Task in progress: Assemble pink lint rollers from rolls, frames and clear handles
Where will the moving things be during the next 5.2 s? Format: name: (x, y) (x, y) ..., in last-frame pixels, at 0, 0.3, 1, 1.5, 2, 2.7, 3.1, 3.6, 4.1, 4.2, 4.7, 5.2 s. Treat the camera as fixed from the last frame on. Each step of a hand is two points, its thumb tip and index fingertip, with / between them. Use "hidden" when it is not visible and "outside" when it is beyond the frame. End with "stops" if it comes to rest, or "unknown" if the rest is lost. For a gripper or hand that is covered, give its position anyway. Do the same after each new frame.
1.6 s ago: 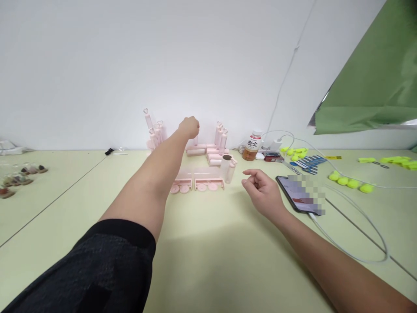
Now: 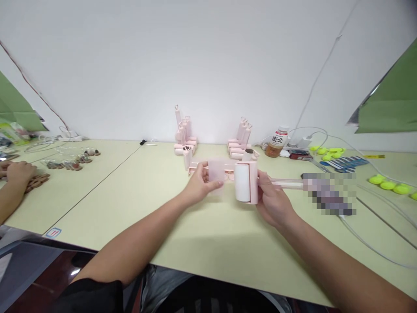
pink roller frame: (253, 183) (251, 186) (243, 193) (249, 186) (256, 196) (258, 212) (259, 214) (262, 202) (256, 208) (255, 209) (249, 215) (249, 215)
white adhesive roll: (242, 183) (241, 186) (232, 195) (234, 191) (238, 200) (243, 208) (241, 210) (228, 194) (223, 182) (226, 182) (225, 181) (222, 182)
translucent roller cover: (217, 172) (207, 184) (202, 181) stops
round pink end cap: hidden hidden hidden hidden hidden hidden hidden (231, 190) (233, 173) (240, 177) (245, 180) (241, 190)
clear handle with pink heart loop: (287, 183) (285, 183) (272, 186) hidden hidden hidden hidden hidden (281, 198) (285, 202) stops
left hand: (225, 183)/(216, 166) (199, 188)/(208, 174) (238, 193)/(233, 181) (238, 203)/(239, 181) (244, 213)/(245, 190) (245, 219)/(246, 206) (246, 223)/(246, 204) (237, 205)/(233, 189) (230, 195)/(219, 180) (229, 194)/(221, 180) (227, 190)/(210, 173) (221, 180)/(205, 169)
right hand: (260, 170)/(244, 168) (255, 172)/(246, 178) (252, 174)/(229, 180) (248, 193)/(248, 182) (246, 198)/(253, 196) (243, 208)/(260, 213) (242, 216)/(264, 217) (243, 199)/(262, 204) (236, 204)/(239, 203) (235, 209)/(236, 207) (241, 189)/(243, 177) (239, 193)/(232, 179)

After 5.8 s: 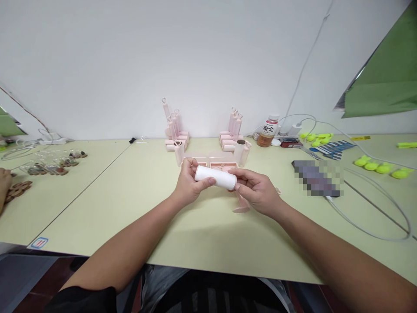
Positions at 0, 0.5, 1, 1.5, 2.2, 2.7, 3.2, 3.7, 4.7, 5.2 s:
pink roller frame: (242, 206) (242, 206) (242, 206) (242, 206) (242, 206) (242, 206) (242, 206) (242, 206) (239, 195) (228, 186)
white adhesive roll: (216, 177) (215, 175) (219, 176) (229, 178) (227, 197) (228, 196) (229, 193) (224, 186) (171, 165) (170, 163)
round pink end cap: (236, 183) (239, 177) hidden hidden hidden hidden hidden hidden (201, 193) (201, 193)
round pink end cap: hidden hidden hidden (205, 182) (204, 198) (201, 199) hidden hidden (190, 195) (190, 195)
clear handle with pink heart loop: (275, 191) (275, 191) (275, 191) (275, 191) (275, 191) (275, 191) (275, 191) (275, 191) (250, 192) (241, 186)
left hand: (217, 179)/(197, 167) (214, 174)/(195, 168) (216, 177)/(198, 171) (211, 166)/(211, 175) (204, 194)/(199, 200) (199, 194)/(194, 198) (204, 195)/(198, 201) (223, 202)/(225, 179) (175, 164)/(170, 158) (218, 182)/(216, 178)
right hand: (233, 185)/(227, 174) (235, 179)/(236, 172) (227, 180)/(225, 178) (240, 171)/(230, 170) (231, 180)/(219, 181) (233, 178)/(223, 180) (235, 175)/(227, 177) (234, 173)/(227, 174) (251, 198)/(248, 196) (234, 192)/(233, 189)

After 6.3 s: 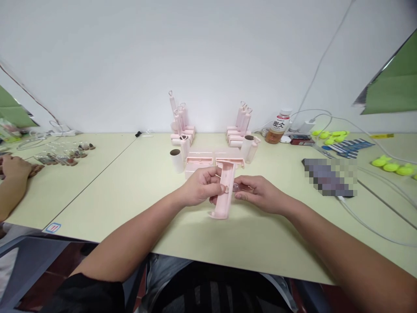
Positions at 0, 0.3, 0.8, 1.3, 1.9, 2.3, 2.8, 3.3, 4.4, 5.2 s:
pink roller frame: (225, 190) (203, 163) (207, 178) (207, 178) (207, 184) (207, 183) (204, 184) (201, 184) stops
clear handle with pink heart loop: (240, 188) (229, 193) (193, 216) (190, 216) (189, 217) (192, 211) (208, 181) (212, 175) hidden (166, 148)
left hand: (227, 188)/(224, 181) (198, 167)/(201, 168) (196, 177)/(195, 180) (198, 175)/(194, 179) (198, 181)/(193, 184) (197, 180)/(195, 182) (212, 177)/(210, 180) (200, 163)/(200, 168) (218, 192)/(216, 189) (172, 148)/(167, 143)
right hand: (234, 194)/(232, 192) (228, 201)/(228, 197) (195, 225)/(197, 212) (191, 223)/(193, 211) (190, 224)/(192, 212) (193, 216)/(196, 213) (205, 197)/(205, 198) (229, 177)/(225, 190) (235, 179)/(234, 205) (236, 175)/(234, 192)

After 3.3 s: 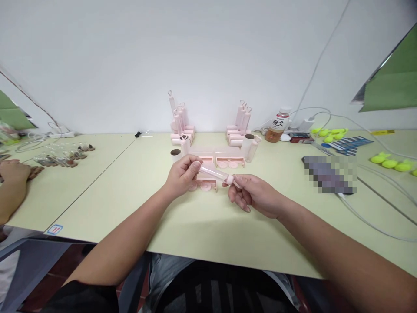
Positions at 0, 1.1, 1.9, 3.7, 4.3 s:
clear handle with pink heart loop: (214, 174) hidden (168, 148) (176, 165) (174, 167)
left hand: (202, 163)/(202, 168) (220, 191)/(219, 188) (174, 148)/(168, 143) (179, 180)/(176, 180) (196, 189)/(192, 193)
right hand: (232, 176)/(227, 189) (237, 178)/(236, 203) (238, 174)/(237, 191) (243, 115)/(252, 116) (250, 116)/(256, 119)

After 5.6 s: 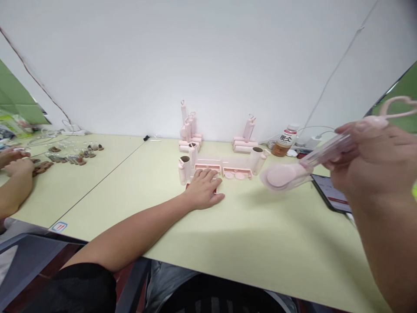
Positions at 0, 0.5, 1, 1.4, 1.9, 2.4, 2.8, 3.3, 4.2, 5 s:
pink lint roller with clear handle: (304, 169) (252, 183) (275, 179) (300, 165) (290, 170) (266, 176) (263, 176) (262, 176) (267, 180) (268, 180)
translucent roller cover: (281, 179) (243, 187) (230, 185) (251, 179) (247, 183) (238, 180) (234, 178) (234, 178) (237, 180) (237, 180)
left hand: (224, 196)/(221, 184) (252, 197)/(239, 174) (237, 183)/(229, 174) (247, 189)/(247, 171) (241, 190)/(240, 179) (256, 222)/(252, 193) (255, 219)/(248, 190) (253, 214)/(246, 188) (219, 196)/(216, 174) (221, 198)/(218, 183)
right hand: (346, 127)/(341, 134) (290, 165)/(284, 175) (277, 175)/(273, 176) (307, 162)/(307, 165) (295, 165)/(292, 164) (270, 168)/(267, 174) (266, 168)/(264, 174) (266, 168)/(265, 173) (273, 172)/(267, 175) (273, 173)/(267, 175)

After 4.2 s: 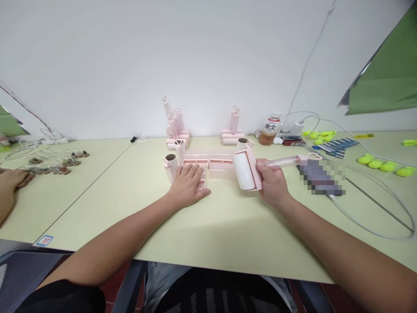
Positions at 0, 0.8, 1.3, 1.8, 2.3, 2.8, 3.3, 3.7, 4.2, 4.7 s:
pink lint roller with clear handle: (252, 170) (253, 170) (252, 170) (252, 170) (253, 170) (230, 169) (245, 198) stops
left hand: (209, 190)/(205, 169) (211, 192)/(207, 177) (213, 217)/(203, 192) (212, 212)/(202, 188) (193, 194)/(192, 198) (231, 175)/(221, 166) (249, 211)/(237, 189) (254, 210)/(240, 187) (256, 208)/(242, 187) (258, 208)/(246, 189)
right hand: (256, 162)/(252, 165) (256, 162)/(252, 165) (255, 163)/(252, 165) (255, 164)/(252, 165) (256, 162)/(253, 165) (240, 174)/(238, 183) (243, 179)/(246, 182) (240, 177)/(245, 186) (244, 173)/(247, 184) (237, 181)/(250, 188)

